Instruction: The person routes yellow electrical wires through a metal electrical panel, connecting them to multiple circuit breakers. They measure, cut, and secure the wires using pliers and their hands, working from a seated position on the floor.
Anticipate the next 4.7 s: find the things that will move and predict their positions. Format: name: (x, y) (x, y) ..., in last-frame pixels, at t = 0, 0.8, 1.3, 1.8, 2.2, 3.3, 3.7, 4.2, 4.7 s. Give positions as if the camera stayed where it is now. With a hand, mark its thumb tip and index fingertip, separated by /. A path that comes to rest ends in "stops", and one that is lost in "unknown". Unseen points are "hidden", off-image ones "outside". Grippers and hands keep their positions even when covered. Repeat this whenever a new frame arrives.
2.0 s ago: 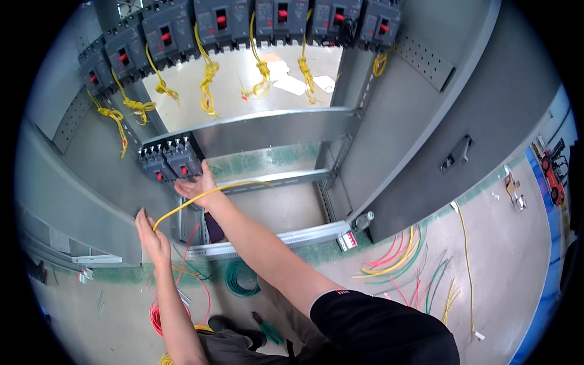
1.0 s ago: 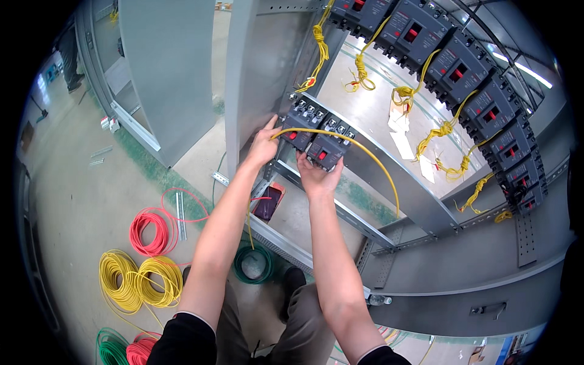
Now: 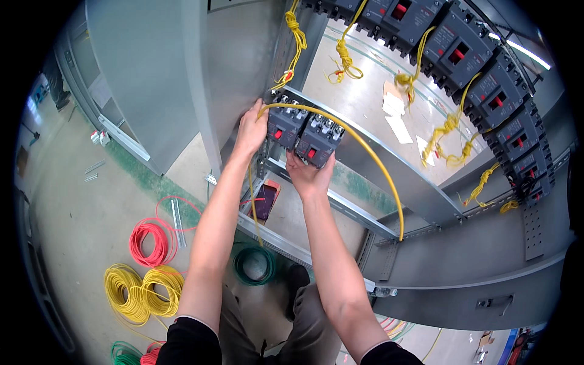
long yellow cable: (268, 107) (276, 130) (271, 265) (269, 324) (290, 321) (358, 265) (374, 191) (352, 210) (316, 226)
left hand: (264, 108)/(259, 99) (268, 117)/(267, 118) (218, 287)/(220, 286) (207, 303)/(201, 304) (284, 323)/(267, 319) (281, 319)/(285, 307) (284, 268)/(290, 262) (285, 261)/(285, 258) (318, 234)/(318, 234)
right hand: (333, 148)/(306, 140) (315, 171)/(314, 165) (459, 215)/(453, 218) (487, 262)/(478, 245) (397, 279)/(366, 281) unknown

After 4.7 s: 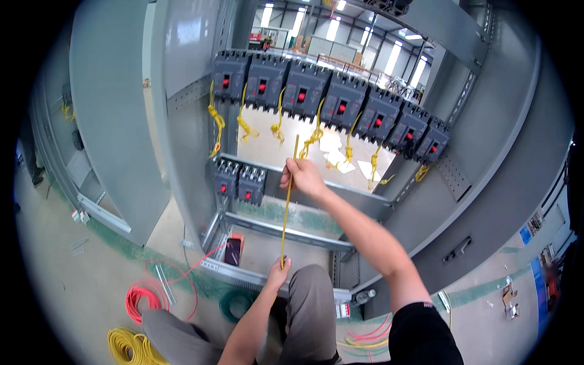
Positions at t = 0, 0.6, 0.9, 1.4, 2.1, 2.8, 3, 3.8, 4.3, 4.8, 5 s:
long yellow cable: (283, 248) (312, 184) (320, 179) (314, 166) (305, 174) (298, 173) (298, 174) (327, 197) (299, 183) (296, 172) (296, 173)
left hand: (290, 259)/(292, 261) (313, 189)/(314, 195) (322, 182)/(320, 188) (326, 141)/(326, 140) (296, 198)/(296, 196) (295, 190)/(295, 190) (295, 190)/(296, 191) (297, 219)/(294, 223) (270, 181)/(264, 181) (261, 163)/(253, 164) (260, 164)/(253, 165)
right hand: (296, 156)/(292, 172) (353, 67)/(354, 71) (340, 71)/(353, 76) (338, 46)/(335, 56) (358, 23)/(356, 31) (359, 22)/(357, 29) (359, 21)/(357, 29) (302, 218)/(301, 214) (307, 188)/(306, 187) (305, 173)/(308, 174) (304, 174)/(308, 176)

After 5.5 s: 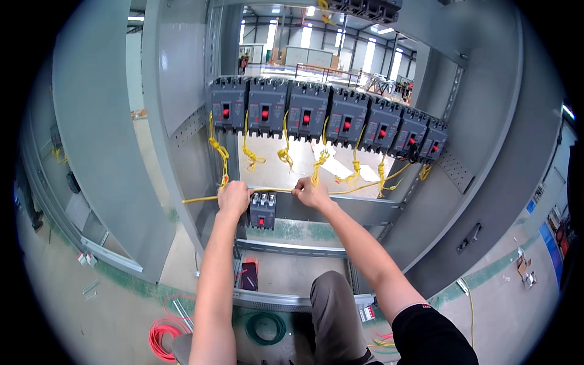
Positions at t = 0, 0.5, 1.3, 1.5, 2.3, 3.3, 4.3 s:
left hand: (251, 191)/(244, 193) (252, 189)/(245, 191) (255, 186)/(252, 186) (249, 183)/(247, 181) (254, 179)/(250, 176) (255, 176)/(257, 175) (255, 174)/(251, 170)

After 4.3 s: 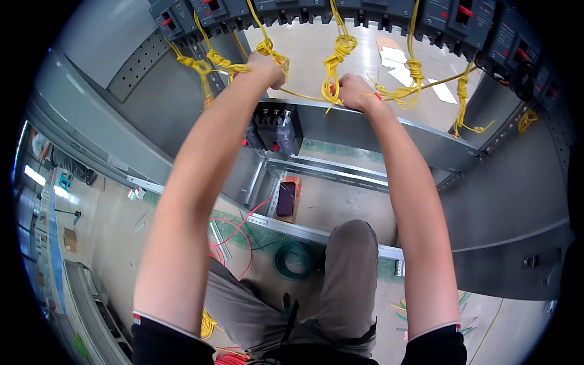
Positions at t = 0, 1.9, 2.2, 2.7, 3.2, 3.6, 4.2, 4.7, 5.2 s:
long yellow cable: (338, 101) (231, 238) (288, 200) (318, 211) (318, 139) (343, 90) (341, 75) (334, 52) (338, 60)
left hand: (275, 83)/(272, 77) (238, 245)/(237, 238) (294, 207)/(292, 191) (317, 146)/(324, 143) (322, 145)/(329, 145) (341, 97)/(343, 96) (346, 41)/(343, 28) (343, 72)/(350, 71) (349, 84)/(352, 80)
right hand: (329, 87)/(338, 91) (334, 195)/(338, 176) (305, 127)/(318, 124) outside outside outside outside unknown

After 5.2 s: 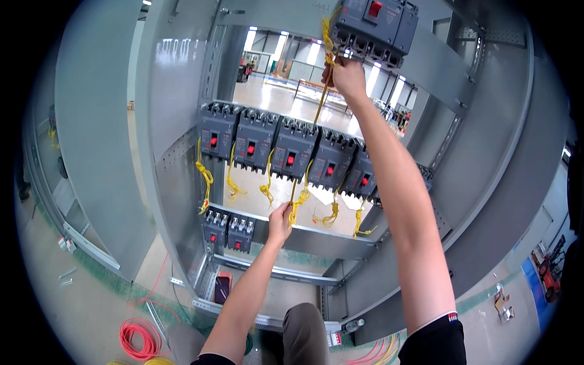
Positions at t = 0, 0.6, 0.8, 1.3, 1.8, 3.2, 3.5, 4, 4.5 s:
long yellow cable: (292, 196) (287, 210) (287, 210) (290, 209) (286, 208) (291, 210) (289, 205) (295, 205) (287, 221)
left hand: (290, 208)/(291, 205) (281, 231)/(284, 231) (282, 231)/(283, 231) (285, 235)/(288, 232) (282, 237)/(284, 237) (288, 234)/(288, 234) (282, 234)/(284, 233) stops
right hand: (329, 56)/(324, 70) (332, 54)/(329, 65) (333, 55)/(329, 62) (333, 54)/(331, 66) (331, 56)/(325, 72) (344, 55)/(339, 60) (316, 157)/(315, 141) (288, 235)/(285, 233) (291, 222)/(283, 213)

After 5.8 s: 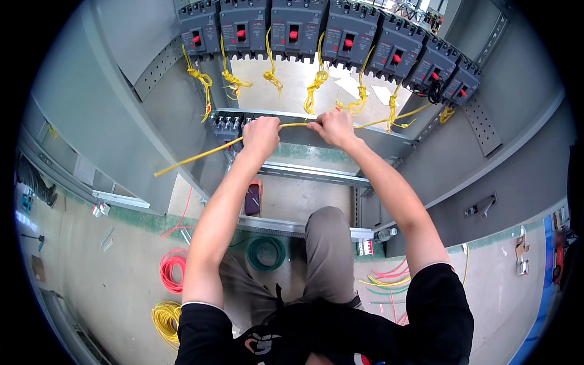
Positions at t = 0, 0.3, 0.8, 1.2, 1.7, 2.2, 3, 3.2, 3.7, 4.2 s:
long yellow cable: (306, 125) (304, 121) (305, 119) (304, 120) (307, 121) (308, 120) (311, 113) (305, 111) (301, 117) (303, 118)
left hand: (278, 127)/(277, 127) (257, 118)/(258, 118) (246, 114)/(246, 113) (247, 114)/(247, 111) (247, 114)/(250, 112) (246, 110)/(249, 109) (255, 104)/(257, 103) (252, 106)/(253, 105) (218, 99)/(213, 104) (237, 89)/(237, 91)
right hand: (309, 126)/(320, 126) (309, 124)/(321, 127) (310, 123)/(321, 125) (310, 123)/(322, 127) (311, 123)/(323, 126) (311, 123)/(323, 125) (270, 107)/(276, 109) (257, 108)/(258, 111) (264, 114)/(258, 118) (265, 117)/(263, 123)

